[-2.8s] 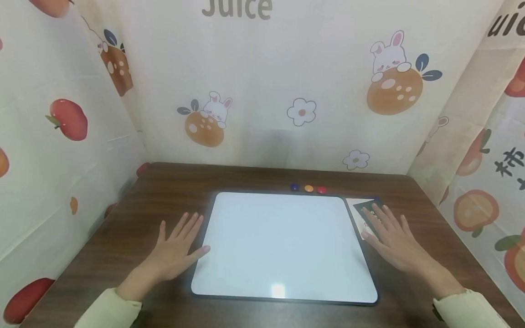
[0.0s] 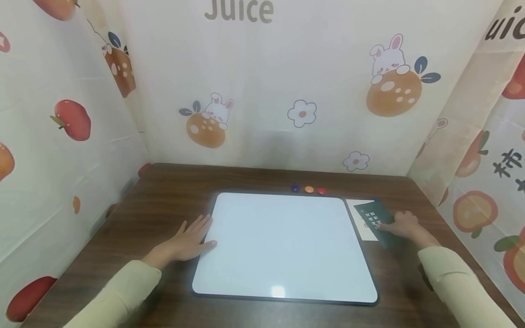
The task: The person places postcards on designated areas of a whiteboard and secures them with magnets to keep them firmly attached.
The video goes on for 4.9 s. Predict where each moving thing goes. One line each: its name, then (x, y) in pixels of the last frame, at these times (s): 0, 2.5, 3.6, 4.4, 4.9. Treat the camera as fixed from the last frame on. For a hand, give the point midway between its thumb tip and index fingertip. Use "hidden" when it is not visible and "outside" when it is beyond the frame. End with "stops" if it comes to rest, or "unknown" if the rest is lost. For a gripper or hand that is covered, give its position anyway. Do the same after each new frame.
dark green postcard: (380, 224) (365, 222) (339, 229) (338, 233) (337, 234)
right hand: (390, 223) (381, 221) (353, 230) (353, 234) (354, 236)

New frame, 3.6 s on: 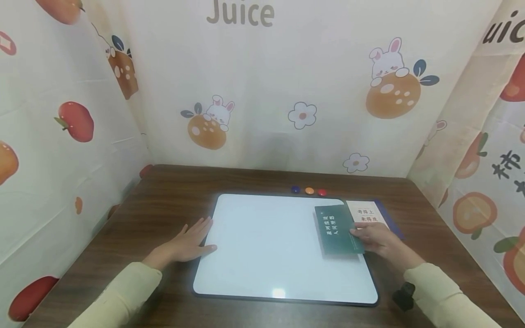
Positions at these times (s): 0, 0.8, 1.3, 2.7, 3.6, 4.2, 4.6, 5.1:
right hand: (353, 231) (353, 235) (355, 237) (353, 239) (353, 239) (352, 236) (355, 226) (354, 212)

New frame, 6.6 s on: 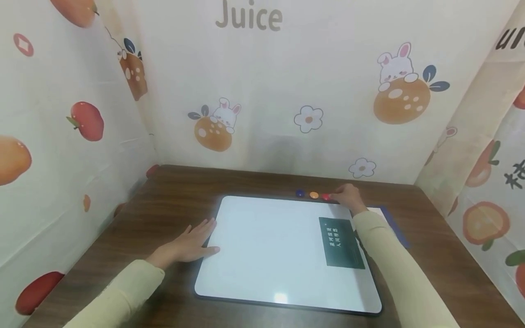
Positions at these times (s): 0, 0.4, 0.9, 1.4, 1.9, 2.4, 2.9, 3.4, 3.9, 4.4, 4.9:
red round magnet: (326, 197) (326, 197) (326, 197) (327, 197) (327, 195) (329, 198) (331, 201) (333, 205) (335, 209) (336, 213) (335, 216)
right hand: (334, 195) (330, 195) (327, 197) (327, 197) (328, 196) (330, 198) (330, 201) (332, 205) (335, 209) (335, 214) (334, 217)

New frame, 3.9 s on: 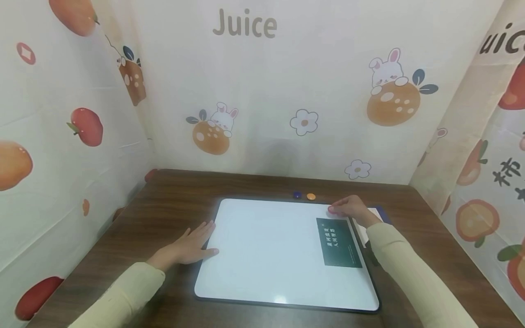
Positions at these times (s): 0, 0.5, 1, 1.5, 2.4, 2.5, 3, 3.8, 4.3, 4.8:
cream postcard: (363, 232) (363, 232) (363, 232) (363, 232) (363, 232) (363, 232) (363, 232) (363, 232) (363, 232) (373, 237)
right hand: (331, 209) (331, 215) (330, 218) (330, 219) (331, 219) (334, 217) (354, 216) (382, 223) (388, 227) (386, 226)

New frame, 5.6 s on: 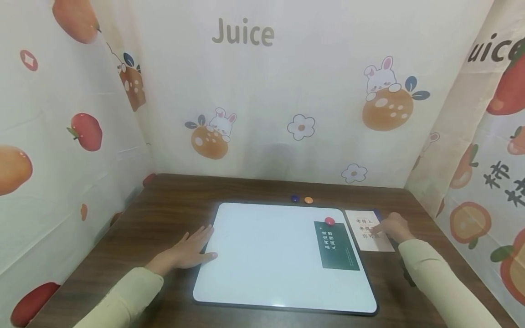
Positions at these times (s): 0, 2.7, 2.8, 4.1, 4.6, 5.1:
cream postcard: (369, 231) hidden (359, 228) (339, 229) (333, 232) (325, 232)

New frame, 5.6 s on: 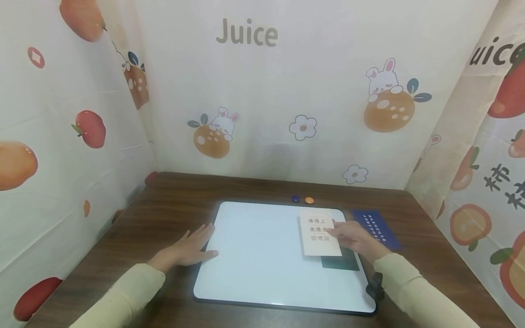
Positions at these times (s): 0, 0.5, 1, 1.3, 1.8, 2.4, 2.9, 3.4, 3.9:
cream postcard: (320, 232) (313, 234) (306, 235) (302, 236) (297, 238) stops

